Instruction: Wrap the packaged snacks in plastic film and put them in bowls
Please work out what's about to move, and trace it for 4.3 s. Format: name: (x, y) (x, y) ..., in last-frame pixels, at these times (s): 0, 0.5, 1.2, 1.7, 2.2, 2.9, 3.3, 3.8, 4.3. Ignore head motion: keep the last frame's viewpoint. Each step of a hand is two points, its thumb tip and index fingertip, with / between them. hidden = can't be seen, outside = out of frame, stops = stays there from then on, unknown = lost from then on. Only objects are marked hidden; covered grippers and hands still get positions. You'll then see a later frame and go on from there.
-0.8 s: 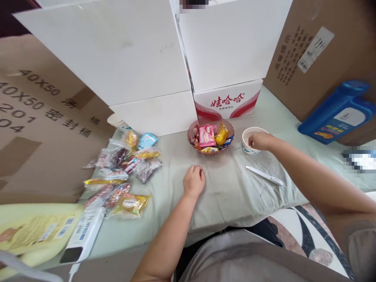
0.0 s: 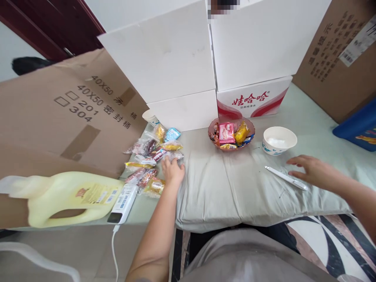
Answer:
clear plastic film: (174, 157) (228, 163) (241, 175) (231, 172) (232, 184) (235, 187) (234, 189) (230, 185) (230, 185)
dark brown snack packet: (173, 158) (226, 164) (239, 175) (232, 172) (233, 174) (239, 171) (215, 163) (224, 110) (230, 119)
white pen-shaped knife: (286, 178) (247, 168) (277, 168) stops
left hand: (182, 165)/(177, 158) (236, 185)/(240, 179) (230, 180)/(233, 179) (206, 174)/(203, 166) (233, 213)/(231, 210) (237, 179)/(235, 165) (219, 167)/(215, 162) (229, 112)/(223, 114) (226, 119)/(228, 119)
right hand: (289, 171)/(287, 166) (254, 175)/(248, 168) (248, 179)/(246, 165) (262, 165)/(257, 158) (250, 207)/(248, 207) (247, 179)/(249, 179) (248, 173)/(245, 165) stops

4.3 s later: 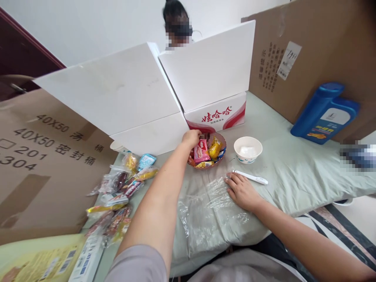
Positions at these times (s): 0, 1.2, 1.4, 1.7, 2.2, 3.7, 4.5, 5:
clear plastic film: (210, 211) (219, 207) (219, 214) (216, 210) (215, 199) (214, 200) (214, 196) (215, 196)
left hand: (200, 136)/(202, 136) (197, 253)/(204, 240) (190, 245)/(194, 249) (184, 234)/(190, 234) (181, 206)/(182, 205) (195, 229)/(196, 212) (185, 195)/(182, 191) (206, 212)/(200, 193)
right hand: (229, 189)/(225, 180) (240, 190)/(236, 172) (242, 193)/(236, 181) (259, 245)/(241, 215) (245, 195)/(245, 181) (248, 224)/(241, 208) (240, 185)/(242, 180) (237, 217)/(232, 190)

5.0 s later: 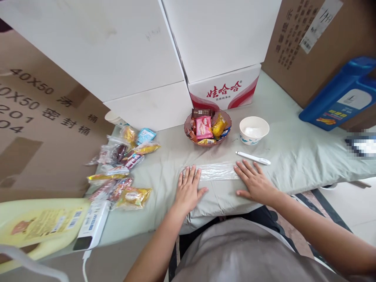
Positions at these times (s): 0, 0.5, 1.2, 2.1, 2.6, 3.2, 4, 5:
clear plastic film: (216, 172) (228, 191) (221, 175) (224, 178) (225, 186) (222, 178) (222, 179) hidden
left hand: (206, 186)/(201, 169) (233, 203)/(235, 189) (215, 188)/(221, 181) (221, 175)/(223, 167) (223, 179)/(224, 170) (217, 178)/(222, 163) (214, 170)/(213, 166) (218, 173)/(220, 170)
right hand: (235, 191)/(233, 168) (248, 222)/(239, 227) (221, 166)/(218, 157) (229, 209)/(223, 193) (233, 206)/(226, 206) (224, 172)/(224, 172) (227, 173)/(226, 173) (242, 131)/(246, 129)

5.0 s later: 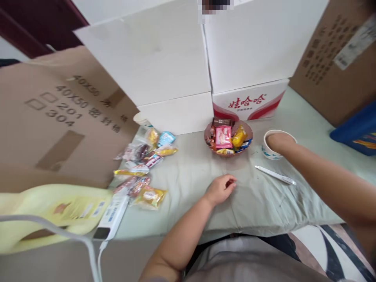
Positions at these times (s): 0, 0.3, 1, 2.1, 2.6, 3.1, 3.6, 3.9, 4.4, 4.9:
clear plastic film: (166, 150) (166, 150) (236, 181) (242, 182) (240, 190) (224, 192) (229, 192) (244, 196) (233, 205) (240, 203)
yellow snack packet: (166, 151) (166, 151) (236, 184) (241, 182) (240, 189) (232, 193) (229, 192) (230, 194) (231, 196) (230, 184)
white pen-shaped knife: (276, 175) (276, 175) (264, 176) (278, 178) stops
left hand: (234, 185)/(236, 182) (223, 180)/(226, 176) (236, 193)/(235, 178) (210, 176)/(211, 177) (227, 189)/(225, 188) (202, 183)/(200, 186) (218, 191)/(219, 193) (220, 193)/(222, 192) (229, 228)/(230, 230) (229, 190)/(232, 178)
right hand: (262, 144)/(265, 142) (278, 139)/(277, 137) (272, 180)/(266, 174) (246, 184)/(247, 185) (242, 195)/(244, 192) (253, 191)/(252, 194) (247, 184)/(240, 185) (276, 180)/(270, 177) (249, 222)/(251, 225) (247, 221)/(245, 214)

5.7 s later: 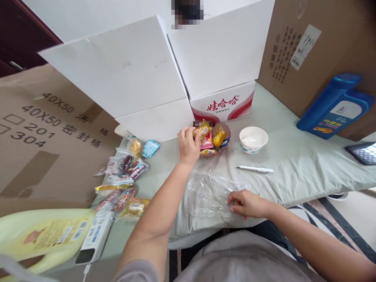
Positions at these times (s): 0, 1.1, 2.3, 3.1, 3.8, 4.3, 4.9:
clear plastic film: (214, 194) (225, 196) (227, 198) (210, 199) (210, 200) (212, 203) (218, 194)
left hand: (200, 132)/(197, 131) (211, 202)/(204, 179) (232, 226)/(235, 196) (199, 173)/(197, 169) (206, 165)/(204, 164) (197, 183)/(197, 175) (205, 235)/(205, 222)
right hand: (233, 210)/(230, 208) (239, 176)/(240, 177) (227, 174)/(226, 173) (222, 192)/(218, 180) (222, 193)/(217, 181) (230, 189)/(227, 177) (254, 216)/(244, 215)

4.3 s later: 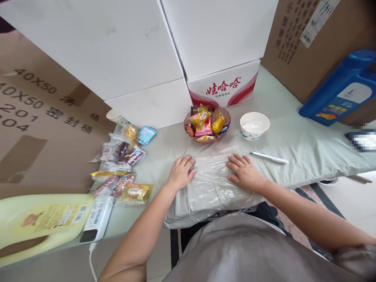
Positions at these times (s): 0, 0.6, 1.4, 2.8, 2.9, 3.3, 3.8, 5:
clear plastic film: (210, 188) (217, 179) (210, 169) (209, 170) (209, 170) (211, 170) (209, 165) (223, 191)
left hand: (195, 169)/(195, 162) (203, 217)/(203, 205) (182, 168)/(181, 168) (188, 187)/(183, 173) (187, 194)/(188, 186) (180, 188)/(184, 186) (181, 168)/(183, 167) (216, 178)/(213, 166)
right hand: (229, 175)/(226, 164) (251, 199)/(241, 199) (235, 157)/(235, 155) (237, 179)/(233, 164) (242, 180)/(237, 172) (245, 174)/(242, 174) (234, 155)/(235, 156) (247, 212)/(238, 214)

